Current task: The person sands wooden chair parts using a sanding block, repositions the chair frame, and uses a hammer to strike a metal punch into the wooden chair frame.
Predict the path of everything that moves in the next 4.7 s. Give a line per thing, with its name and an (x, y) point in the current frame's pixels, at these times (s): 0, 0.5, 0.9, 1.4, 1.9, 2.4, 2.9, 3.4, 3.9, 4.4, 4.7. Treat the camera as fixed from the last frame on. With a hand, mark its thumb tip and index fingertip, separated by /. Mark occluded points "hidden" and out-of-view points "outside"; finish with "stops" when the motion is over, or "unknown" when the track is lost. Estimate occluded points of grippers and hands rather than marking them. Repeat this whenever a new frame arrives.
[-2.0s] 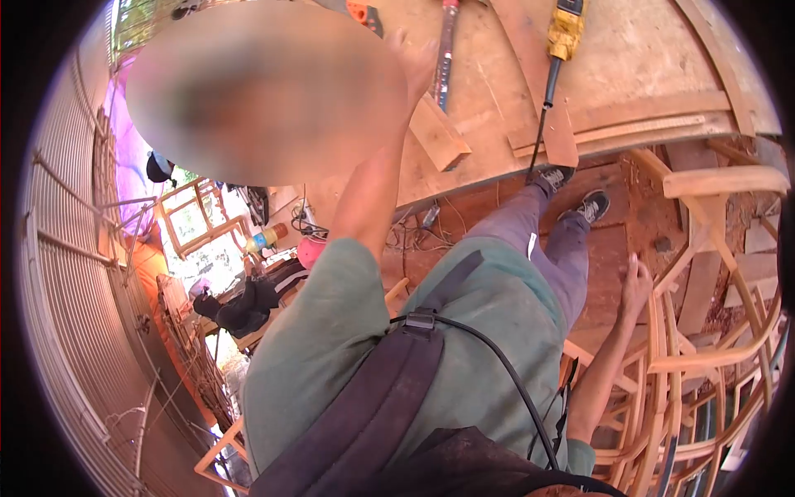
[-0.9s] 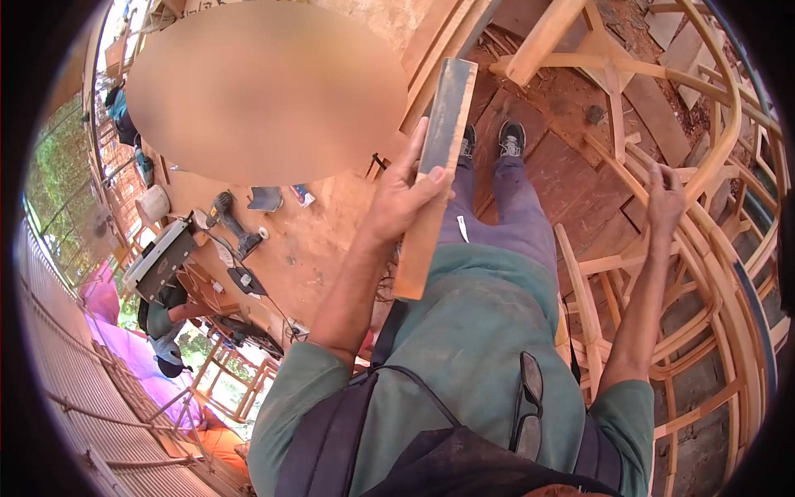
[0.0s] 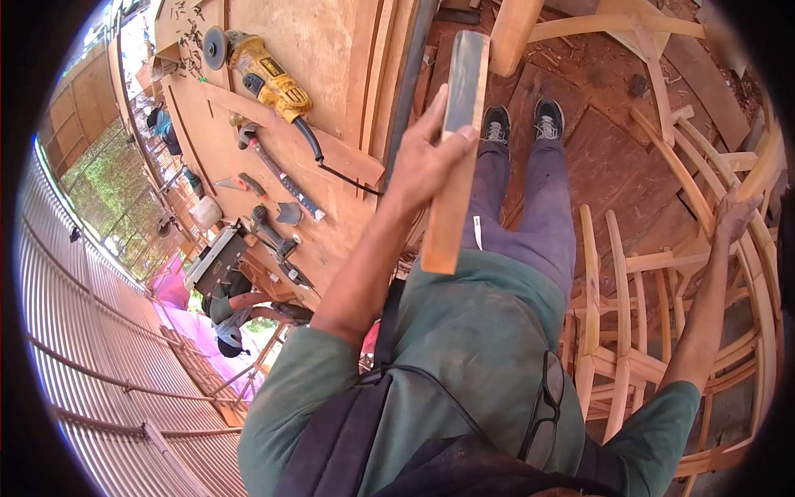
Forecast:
wooden sanding block with dark sandpaper: (456, 155) (470, 99) (461, 122) (452, 133) (486, 73) (491, 85) (491, 63) (483, 39) (498, 21) (521, 81) (502, 95)
wooden chair frame with curved armrest and X brace: (634, 27) (637, 25) (638, 25) (639, 24) (644, 38) (643, 61) (661, 112) (663, 95) (655, 62) (649, 70) (649, 79)
left hand: (471, 119)/(445, 76) (488, 65)/(457, 36) (471, 90)/(464, 67) (466, 96)/(444, 58) (497, 115)/(470, 65) (501, 105)/(485, 61) (520, 23)/outside outside outside (545, 63)/outside (526, 73)/(489, 0)
right hand: (735, 181)/(758, 197) (737, 182)/(757, 196) (737, 184)/(756, 198) (736, 184)/(754, 200) (736, 185)/(750, 199) (732, 181)/(749, 192) (719, 184)/(744, 196) (727, 183)/(753, 191) (747, 216)/(767, 211) (721, 234)/(744, 242) (719, 234)/(742, 239)

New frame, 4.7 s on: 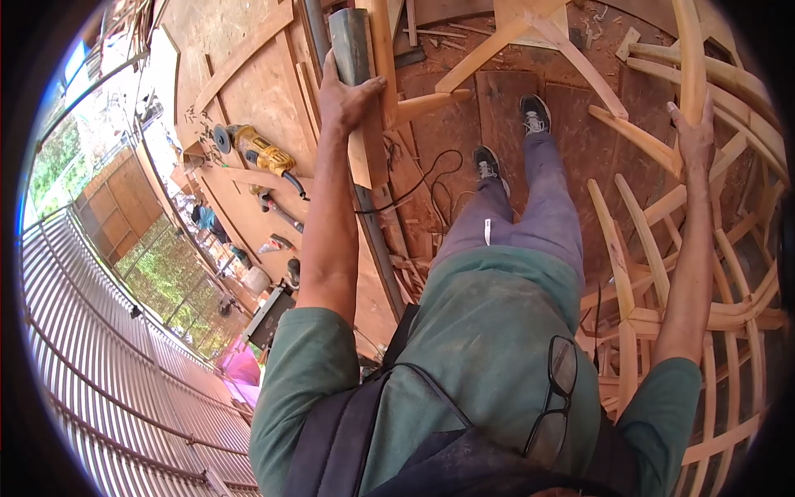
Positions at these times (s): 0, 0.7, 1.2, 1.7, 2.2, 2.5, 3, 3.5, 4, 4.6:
wooden sanding block with dark sandpaper: (360, 99) (378, 112) (399, 159) (401, 172) (397, 148) (397, 159) (392, 151) (410, 178) (404, 137) (399, 176)
wooden chair frame with curved armrest and X brace: (532, 17) (536, 33) (540, 49) (491, 73) (484, 91) (485, 87) (480, 96) (493, 94) (493, 99) (487, 89)
left hand: (384, 77)/(342, 48) (404, 103)/(343, 78) (411, 159)/(363, 133) (416, 170)/(386, 141) (414, 125)/(394, 91) (414, 153)/(392, 120) (417, 131)/(408, 95) (416, 184)/(432, 155) (411, 154)/(409, 118) (412, 168)/(380, 142)
right hand: (673, 100)/(702, 89) (677, 88)/(705, 77) (675, 95)/(711, 77) (674, 89)/(714, 73) (675, 88)/(714, 75) (675, 78)/(705, 76) (673, 82)/(699, 81) (679, 85)/(700, 91) (673, 82)/(698, 90) (677, 81)/(708, 74)

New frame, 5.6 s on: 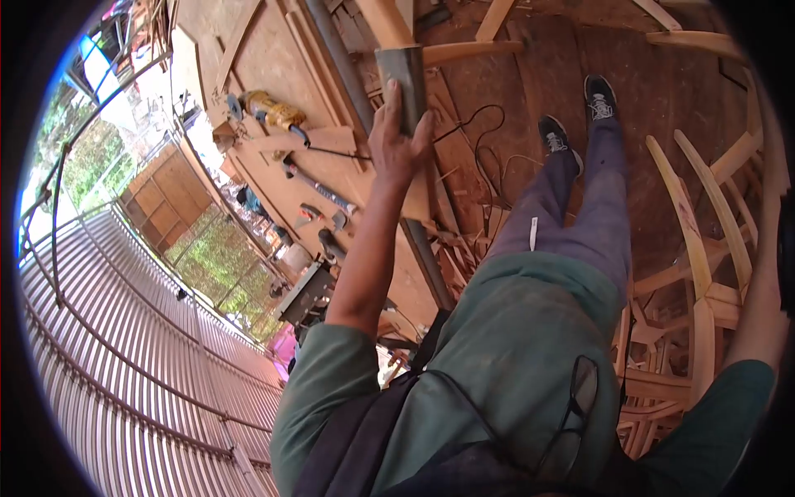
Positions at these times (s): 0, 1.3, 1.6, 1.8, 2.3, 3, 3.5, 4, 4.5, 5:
wooden sanding block with dark sandpaper: (409, 114) (428, 44) (411, 78) (420, 64) (402, 93) (407, 107) (384, 69) (389, 78) (411, 57) (421, 38)
wooden chair frame with curved armrest and X brace: (497, 15) (504, 33) (503, 31) (503, 43) (507, 30) (500, 28) (500, 14) (490, 32) (504, 17) (509, 21)
left hand: (423, 104)/(385, 71) (410, 74)/(432, 38) (397, 107)/(419, 71) (416, 87)/(432, 60) (411, 105)/(414, 60) (425, 102)/(404, 60) (406, 64)/(370, 30) (407, 55)/(381, 18) (393, 70)/(419, 47) (407, 58)/(430, 34)

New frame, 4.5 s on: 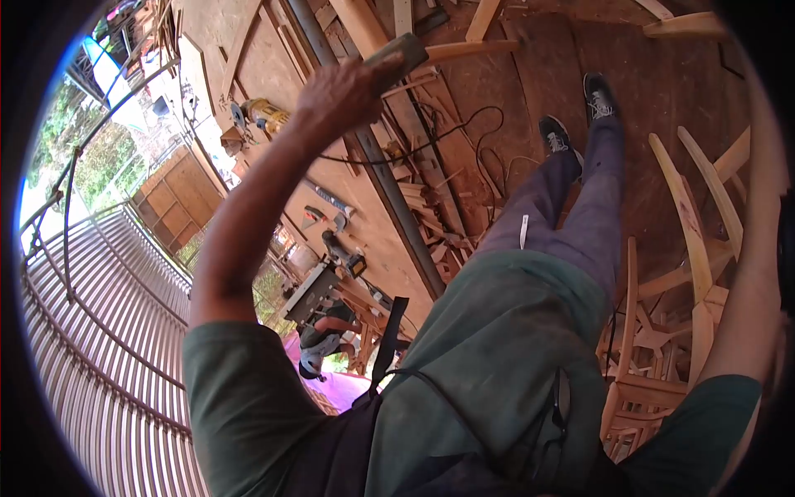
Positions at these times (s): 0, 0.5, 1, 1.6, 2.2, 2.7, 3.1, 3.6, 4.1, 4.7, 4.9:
wooden sanding block with dark sandpaper: (389, 65) (397, 46) (336, 143) (362, 70) (388, 110) (372, 86) (397, 135) (468, 172) (458, 216) stops
wooden chair frame with curved armrest and X brace: (484, 17) (486, 22) (492, 1) outside outside outside outside outside outside stops
left hand: (372, 79)/(397, 55) (384, 67)/(407, 41) (356, 123)/(318, 86) (381, 69)/(337, 49) (403, 100)/(367, 72) (384, 78)/(346, 54) (385, 107)/(351, 95) (443, 141)/(438, 128) (436, 186)/(459, 183) (440, 200)/(465, 200) (439, 194)/(467, 194)

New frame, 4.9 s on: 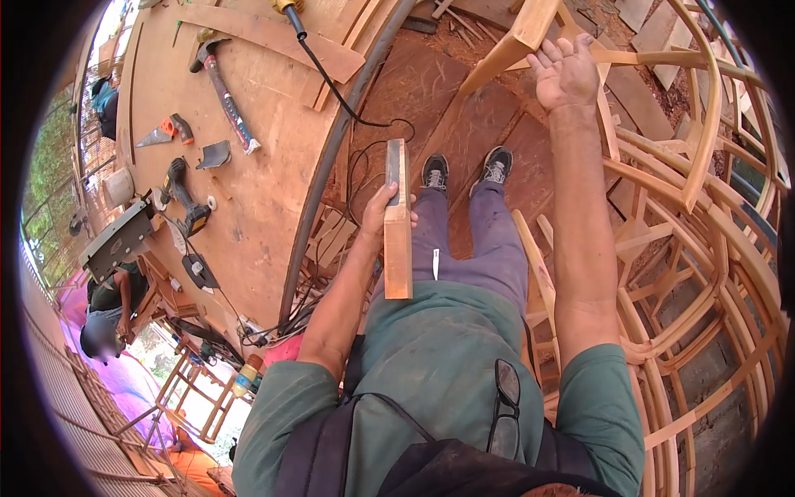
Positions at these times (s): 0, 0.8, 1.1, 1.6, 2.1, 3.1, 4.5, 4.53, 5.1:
wooden sanding block with dark sandpaper: (397, 217) (529, 185) (569, 163) (516, 102) (479, 90) (486, 83) (486, 87) (484, 89) (468, 99)
wooden chair frame with curved armrest and X brace: (596, 60) (596, 60) (596, 60) (585, 53) (577, 54) (577, 55) (577, 62) (579, 63) (582, 73)
left hand: (390, 182)/(411, 195) (529, 149)/(538, 159) (535, 49)/(519, 64) outside/(503, 11) outside/(482, 24) stops
right hand: (588, 33)/(558, 39) (562, 146)/(536, 129) (613, 123)/(581, 107) (547, 54)/(548, 55) (520, 46)/(525, 51) (518, 37)/(524, 40) (514, 36)/(527, 45) (514, 36)/(530, 45) (510, 58)/(529, 69)

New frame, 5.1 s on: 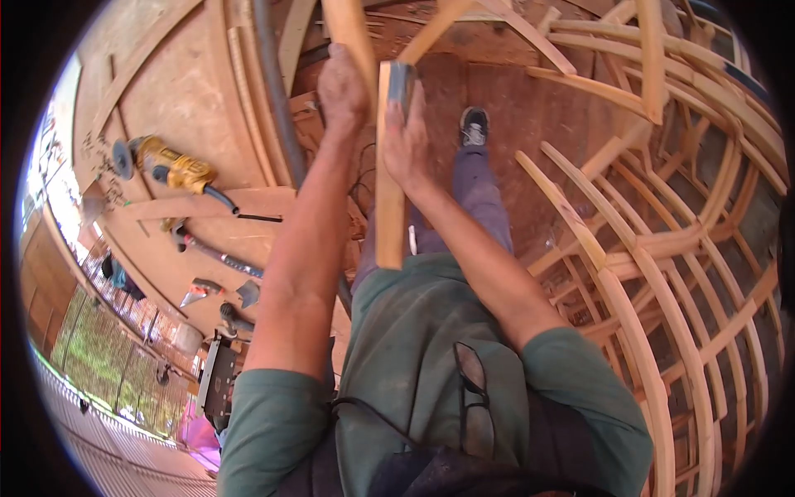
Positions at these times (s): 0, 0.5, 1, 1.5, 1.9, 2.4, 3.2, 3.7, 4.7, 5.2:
wooden sanding block with dark sandpaper: (391, 162) (397, 140) (386, 168) (400, 127) (515, 185) (526, 229) (299, 257) (251, 288) (383, 253) (348, 242)
wooden chair frame with curved armrest and X brace: (487, 7) (485, 14) (478, 17) outside outside outside outside outside outside (461, 3)
left hand: (334, 46)/(353, 64) (338, 45)/(353, 59) (335, 46)/(353, 59) (339, 46)/(351, 59) (370, 68)/(353, 78) (431, 219)/(427, 214) (319, 300)/(331, 243) (235, 315)/(275, 278) (379, 269)/(388, 244) (349, 252)/(361, 234)
right hand: (397, 97)/(426, 80) (402, 79)/(425, 67) (398, 95)/(421, 76) (393, 67)/(412, 59) (532, 128)/(527, 118) (575, 190)/(555, 159) (385, 118)/(418, 70) (503, 63)/(512, 53) (648, 84)/(655, 89) (605, 141)/(618, 144)

